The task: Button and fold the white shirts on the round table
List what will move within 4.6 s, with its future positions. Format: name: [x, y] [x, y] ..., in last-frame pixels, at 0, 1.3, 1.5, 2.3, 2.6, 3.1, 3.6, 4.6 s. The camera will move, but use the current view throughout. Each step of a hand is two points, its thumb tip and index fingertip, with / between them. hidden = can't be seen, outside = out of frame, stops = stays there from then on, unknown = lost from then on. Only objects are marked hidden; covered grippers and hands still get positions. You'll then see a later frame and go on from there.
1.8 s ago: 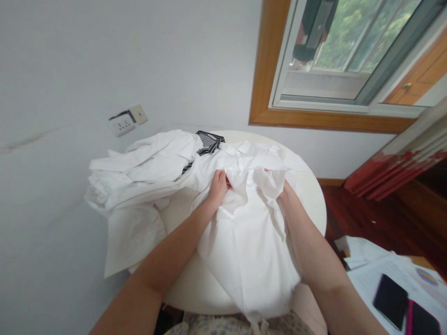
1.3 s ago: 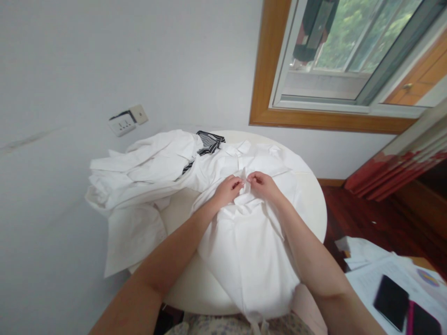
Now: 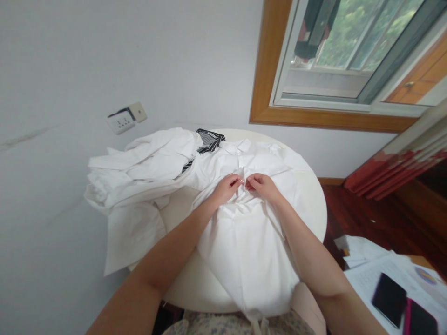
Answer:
white button-up shirt: [246, 214] [246, 214] [246, 214] [245, 214] [245, 214] [246, 215] [249, 216] [249, 197]
left hand: [242, 181]/[242, 186] [239, 180]/[240, 187] [239, 179]/[239, 187] [239, 179]/[240, 186] [241, 180]/[239, 187] [244, 180]/[243, 185] [240, 193]/[239, 191] [189, 208]/[198, 207]
right hand: [247, 181]/[247, 184] [243, 182]/[242, 185] [242, 183]/[241, 185] [245, 178]/[246, 186] [245, 178]/[247, 187] [246, 177]/[250, 186] [257, 194]/[256, 193] [319, 201]/[309, 194]

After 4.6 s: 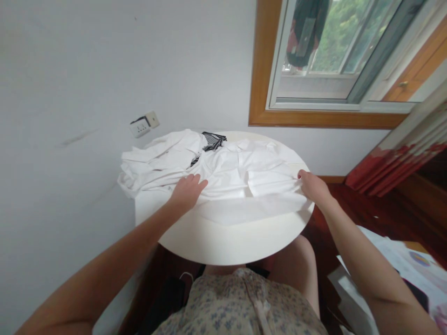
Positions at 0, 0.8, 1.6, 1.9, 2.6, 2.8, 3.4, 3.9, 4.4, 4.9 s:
left hand: [198, 189]/[205, 189] [206, 174]/[206, 180] [216, 187]/[216, 191] [220, 198]/[212, 209] [238, 194]/[238, 180] [235, 198]/[242, 191] [238, 203]/[244, 193] [243, 207]/[244, 192] [240, 208]/[245, 205] [239, 215]/[249, 212]
right hand: [306, 184]/[298, 179] [289, 167]/[290, 177] [282, 205]/[275, 205] [283, 210]/[279, 214] [271, 192]/[272, 177] [273, 193]/[273, 178] [247, 190]/[250, 195] [246, 199]/[244, 203] [252, 201]/[250, 203] [250, 203]/[248, 209]

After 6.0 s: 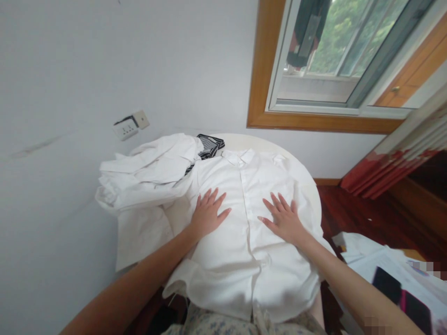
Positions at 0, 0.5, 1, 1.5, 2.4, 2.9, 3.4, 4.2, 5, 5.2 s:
left hand: [228, 210]/[226, 195] [234, 197]/[231, 188] [226, 181]/[220, 172] [224, 194]/[222, 182] [229, 172]/[223, 164] [221, 172]/[216, 165] [218, 172]/[219, 166] [226, 190]/[221, 179] [206, 162]/[202, 158] [203, 161]/[202, 160]
right hand: [263, 219]/[264, 200] [262, 200]/[261, 193] [263, 175]/[268, 168] [271, 184]/[275, 175] [261, 170]/[269, 163] [276, 169]/[278, 164] [263, 180]/[263, 173] [267, 178]/[268, 170] [280, 164]/[282, 155] [274, 161]/[279, 158]

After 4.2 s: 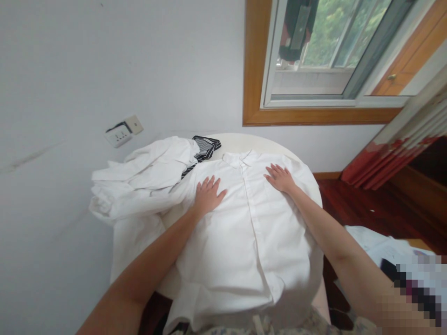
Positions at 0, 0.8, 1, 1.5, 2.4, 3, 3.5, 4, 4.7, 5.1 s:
white button-up shirt: [253, 225] [253, 222] [252, 219] [252, 207] [244, 185] [241, 171] [240, 172] [241, 167] [240, 164] [240, 161]
left hand: [225, 192]/[219, 180] [203, 164]/[198, 160] [199, 163]/[199, 162] [199, 133]/[198, 133] [234, 194]/[231, 182] [236, 196]/[232, 188] [228, 190]/[227, 182] [249, 193]/[250, 178] [242, 179]/[243, 179] [241, 175]/[241, 180]
right hand: [266, 176]/[267, 168] [279, 161]/[281, 152] [272, 159]/[277, 155] [278, 142]/[279, 141] [255, 195]/[253, 183] [249, 178]/[248, 170] [270, 209]/[262, 192] [265, 181]/[263, 180] [299, 181]/[293, 179] [292, 175]/[292, 164]

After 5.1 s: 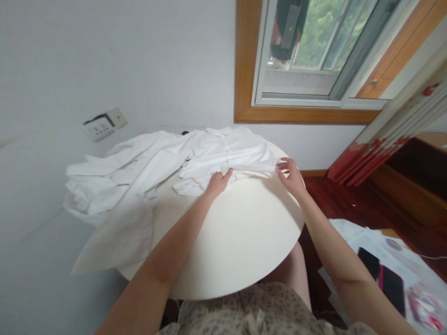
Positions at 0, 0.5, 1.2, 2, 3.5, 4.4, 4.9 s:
left hand: [230, 171]/[230, 176] [231, 171]/[230, 177] [234, 181]/[239, 177] [232, 182]/[238, 175] [215, 193]/[220, 188] [218, 188]/[219, 186] [216, 150]/[214, 154]
right hand: [279, 171]/[279, 160] [268, 173]/[270, 170] [281, 163]/[286, 165] [299, 181]/[300, 174] [257, 190]/[252, 183] [256, 174]/[257, 175] [252, 183]/[248, 178]

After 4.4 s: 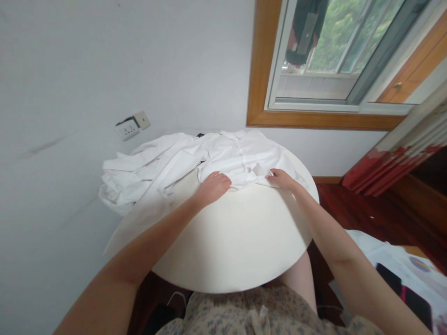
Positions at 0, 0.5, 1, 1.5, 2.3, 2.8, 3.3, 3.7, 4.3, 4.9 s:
white button-up shirt: [244, 162] [242, 154] [242, 152] [244, 149] [245, 158] [245, 163] [245, 165] [245, 166] [246, 171] [245, 176]
left hand: [230, 188]/[231, 186] [230, 152]/[227, 156] [229, 154]/[227, 150] [233, 160]/[232, 162] [237, 180]/[238, 166] [243, 197]/[240, 194] [230, 194]/[232, 188] [235, 196]/[227, 190] [206, 208]/[210, 211] [209, 197]/[200, 200]
right hand: [267, 176]/[268, 178] [263, 185]/[259, 181] [271, 163]/[269, 165] [274, 152]/[272, 156] [264, 185]/[266, 184] [268, 196]/[263, 192] [267, 181]/[259, 173] [270, 190]/[273, 188] [286, 213]/[278, 206] [259, 227]/[252, 218]

